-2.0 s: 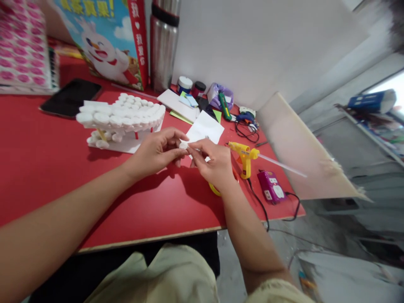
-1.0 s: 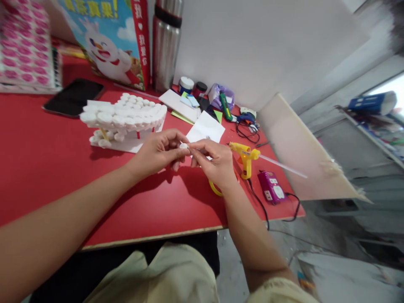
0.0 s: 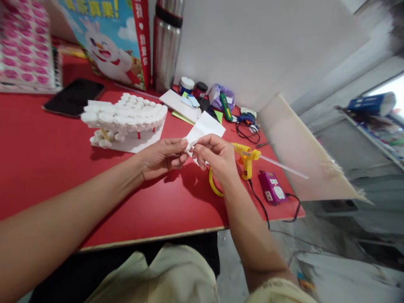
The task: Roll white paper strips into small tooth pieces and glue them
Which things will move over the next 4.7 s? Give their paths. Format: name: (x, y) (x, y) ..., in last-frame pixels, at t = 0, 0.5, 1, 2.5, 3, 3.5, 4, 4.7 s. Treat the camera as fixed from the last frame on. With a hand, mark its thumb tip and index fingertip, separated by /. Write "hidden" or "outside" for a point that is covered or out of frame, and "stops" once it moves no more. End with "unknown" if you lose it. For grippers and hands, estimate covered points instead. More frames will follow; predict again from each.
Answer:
left hand: (196, 144)/(185, 152) (196, 150)/(189, 154) (195, 150)/(188, 153) (192, 150)/(190, 150) stops
right hand: (194, 146)/(195, 147) (192, 148)/(195, 148) (200, 135)/(199, 151) (191, 147)/(189, 151) (200, 131)/(194, 148) (191, 146)/(195, 150) (200, 143)/(203, 151) (238, 158)/(241, 164)

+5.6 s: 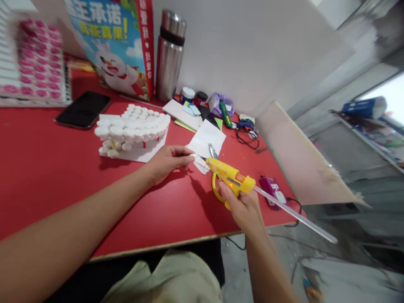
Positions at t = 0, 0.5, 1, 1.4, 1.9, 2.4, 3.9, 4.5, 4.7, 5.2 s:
small rolled white paper piece: (194, 157) (195, 159) (195, 156) (195, 156) (195, 157) (196, 157) (196, 157) (196, 158) (197, 160) (200, 165)
yellow hot glue gun: (230, 176) (226, 176) (227, 177) (225, 175) (228, 175) (235, 177) (255, 164) stops
left hand: (201, 160)/(196, 157) (202, 161)/(196, 160) (199, 157)/(194, 158) (200, 158)/(195, 159) (200, 158)/(195, 158) (200, 159)/(195, 159) (199, 160)/(196, 158) (202, 163)/(198, 159) (201, 165)/(200, 161) (200, 169)/(202, 168)
right hand: (220, 183)/(218, 188) (217, 181)/(211, 179) (215, 182)/(210, 181) (215, 180)/(210, 180) (217, 179)/(213, 184) (224, 180)/(221, 192) (246, 166)/(247, 172) (249, 176)/(255, 175) (259, 186)/(259, 180) (208, 164)/(208, 163)

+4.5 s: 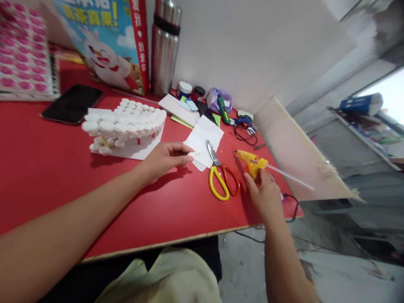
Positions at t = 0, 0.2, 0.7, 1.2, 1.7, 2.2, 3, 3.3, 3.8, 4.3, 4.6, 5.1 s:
small rolled white paper piece: (193, 155) (194, 157) (196, 163) (196, 164) (195, 164) (195, 162) (195, 161) (195, 161) (195, 161) (194, 160) (193, 159) (191, 158)
left hand: (199, 160)/(195, 156) (198, 163)/(197, 158) (197, 166)/(199, 165) (197, 168)/(199, 168) (200, 168)/(198, 167) (202, 166)/(197, 164) (198, 161)/(194, 163) (199, 161)/(194, 163) (199, 164)/(194, 163) (198, 163)/(193, 162) stops
right hand: (247, 173)/(253, 172) (256, 183)/(257, 178) (205, 161)/(205, 160) (201, 164)/(200, 165) (203, 165)/(200, 167) (201, 164)/(197, 165) (216, 152)/(198, 160) (218, 153)/(197, 159) (212, 158)/(196, 162) (210, 162)/(194, 161) (207, 164)/(193, 161) (200, 173)/(190, 155)

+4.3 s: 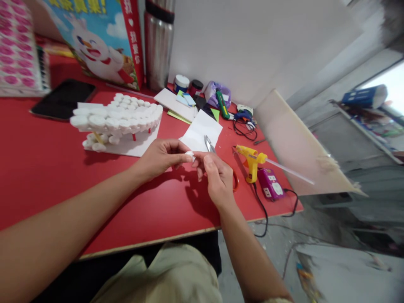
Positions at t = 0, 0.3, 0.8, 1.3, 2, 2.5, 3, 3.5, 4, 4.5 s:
small rolled white paper piece: (191, 155) (190, 154) (188, 153) (188, 147) (193, 157) (193, 159) (191, 158) (192, 157) (192, 161) (195, 160)
left hand: (195, 158)/(190, 158) (195, 157)/(189, 158) (195, 156)/(187, 157) (194, 148)/(186, 150) (198, 163)/(193, 159) (197, 162)/(193, 160) (195, 163)/(190, 164) (197, 163)/(195, 156) (197, 167)/(199, 163) (198, 166)/(200, 160)
right hand: (207, 157)/(191, 156) (204, 159)/(189, 156) (197, 168)/(186, 150) (198, 167)/(202, 156) (218, 152)/(208, 165) (203, 163)/(191, 154) (198, 169)/(186, 155) (209, 155)/(211, 162) (196, 156)/(195, 173) (191, 165)/(201, 172)

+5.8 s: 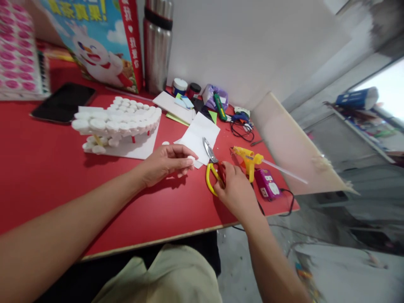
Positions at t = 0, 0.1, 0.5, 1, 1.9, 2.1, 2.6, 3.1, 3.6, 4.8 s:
scissors with yellow and red handles: (215, 165) (213, 163) (221, 166) (212, 178) (209, 181) (209, 182) (232, 179) (213, 185) (210, 184) (218, 165)
left hand: (197, 162)/(195, 159) (197, 162)/(196, 157) (196, 157)/(193, 154) (195, 156)/(188, 152) (196, 164)/(191, 164) (198, 164)/(192, 165) (199, 166)/(194, 160) (197, 170)/(190, 158) (195, 170)/(191, 160) (199, 166)/(191, 159)
right hand: (220, 179)/(221, 166) (220, 180)/(221, 168) (222, 177)/(224, 162) (200, 189)/(211, 169) (197, 190)/(205, 174) (198, 189)/(205, 175) (216, 185)/(225, 170) (200, 199)/(212, 175) (198, 193)/(210, 175) (218, 164)/(220, 165)

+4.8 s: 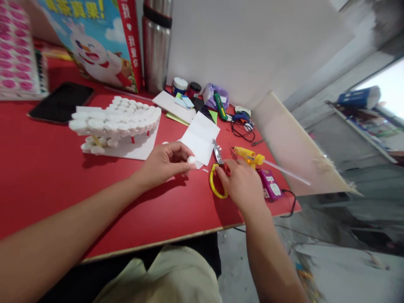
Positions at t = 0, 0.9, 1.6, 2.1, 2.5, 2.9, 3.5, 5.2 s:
small rolled white paper piece: (191, 160) (189, 160) (188, 157) (184, 151) (169, 142) (169, 144) (168, 146) (162, 141)
scissors with yellow and red handles: (220, 166) (219, 151) stops
white paper sheet: (200, 137) (200, 137) (200, 137) (200, 137) (200, 137) (200, 137) (200, 137) (195, 150)
left hand: (200, 167)/(192, 160) (193, 163)/(191, 161) (191, 160)/(190, 159) (184, 153)/(185, 150) (171, 143)/(170, 147) (176, 145)/(178, 143) (168, 140)/(173, 141) (183, 151)/(184, 153)
right hand: (219, 164)/(221, 166) (189, 161)/(193, 163) (189, 157)/(190, 161) (197, 147)/(192, 153) (203, 143)/(203, 156) (205, 141)/(199, 159) (198, 151)/(195, 152) (229, 142)/(222, 155)

